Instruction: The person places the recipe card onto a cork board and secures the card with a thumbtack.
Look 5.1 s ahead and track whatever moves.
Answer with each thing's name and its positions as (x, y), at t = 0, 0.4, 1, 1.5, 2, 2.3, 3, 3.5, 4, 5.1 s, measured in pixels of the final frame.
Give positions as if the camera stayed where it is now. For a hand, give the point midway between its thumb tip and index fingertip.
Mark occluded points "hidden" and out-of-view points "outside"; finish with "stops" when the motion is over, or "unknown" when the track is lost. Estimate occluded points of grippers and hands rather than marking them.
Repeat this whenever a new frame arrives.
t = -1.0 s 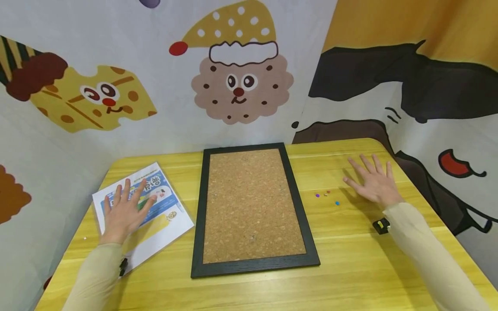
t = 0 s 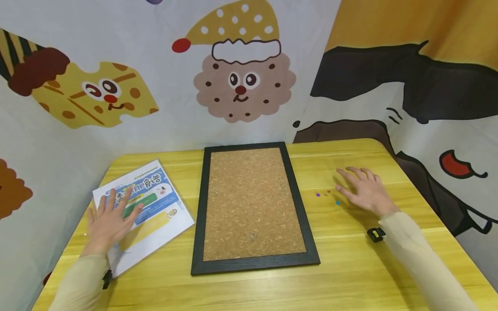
printed recipe card: (143, 215) (143, 215) (143, 215) (143, 213) (142, 211) (141, 211) (142, 211) (141, 211) (139, 211) (139, 202)
left hand: (135, 197) (117, 208) (104, 220) (107, 215) (108, 212) (107, 215) (106, 216) (103, 211) (102, 205) (100, 201)
right hand: (340, 179) (336, 182) (334, 185) (333, 186) (333, 187) (333, 187) (332, 187) (331, 188) (330, 192) (327, 186)

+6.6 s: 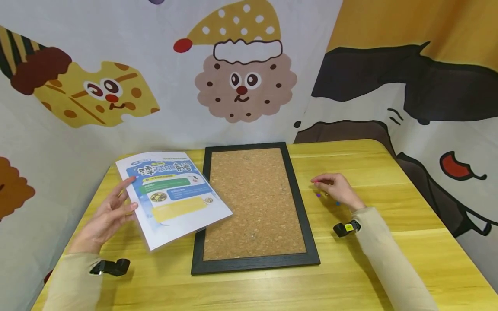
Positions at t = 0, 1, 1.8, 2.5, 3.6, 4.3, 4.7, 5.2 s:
printed recipe card: (171, 197) (222, 198) (251, 197) stops
pink thumbtack: (313, 182) (299, 182) (298, 184) (295, 182) (292, 182) (290, 181) (287, 177) (284, 163)
left hand: (135, 191) (189, 187) (220, 185) (222, 186) (228, 180) (233, 175) (232, 180) (233, 182)
right hand: (316, 183) (301, 182) (301, 180) (297, 179) (295, 180) (292, 180) (288, 177) (286, 163)

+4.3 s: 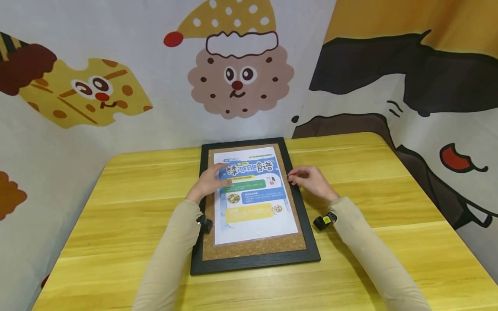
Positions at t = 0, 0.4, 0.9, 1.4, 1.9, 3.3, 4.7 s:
pink thumbtack: (289, 178) (286, 174) (282, 159) (280, 150) (275, 148) (272, 148) (271, 148)
right hand: (291, 177) (287, 173) (284, 159) (282, 150) (276, 148) (274, 147) (272, 146)

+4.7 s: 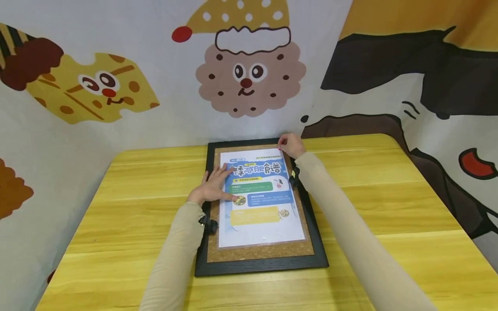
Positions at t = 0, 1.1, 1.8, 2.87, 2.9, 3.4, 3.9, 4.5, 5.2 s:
blue thumbtack: hidden hidden hidden (349, 203) (349, 203) (349, 203) (348, 201) (343, 201) (329, 197)
right hand: (280, 146) (285, 154) (304, 165) (329, 182) (330, 183) (345, 191) (350, 201) (343, 201) (330, 199)

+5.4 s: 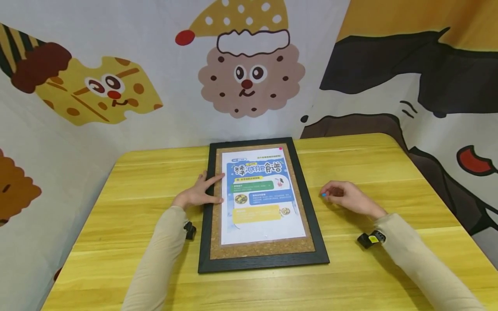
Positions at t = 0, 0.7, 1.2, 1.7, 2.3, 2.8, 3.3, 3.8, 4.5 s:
blue thumbtack: (324, 195) (309, 199) (303, 206) (302, 214) (302, 223) (304, 231) stops
right hand: (325, 197) (311, 201) (304, 209) (302, 217) (304, 226) (305, 235) stops

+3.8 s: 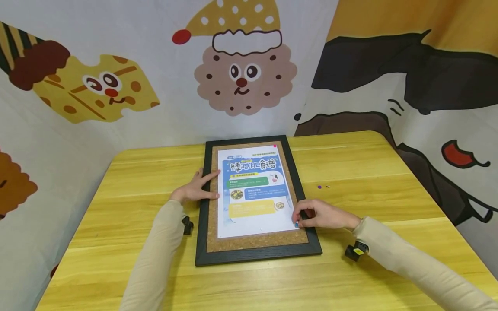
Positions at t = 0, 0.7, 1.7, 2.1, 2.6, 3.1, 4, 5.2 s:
right hand: (298, 226) (298, 226) (297, 228) (297, 228) (296, 227) (296, 216) (312, 195) (321, 186)

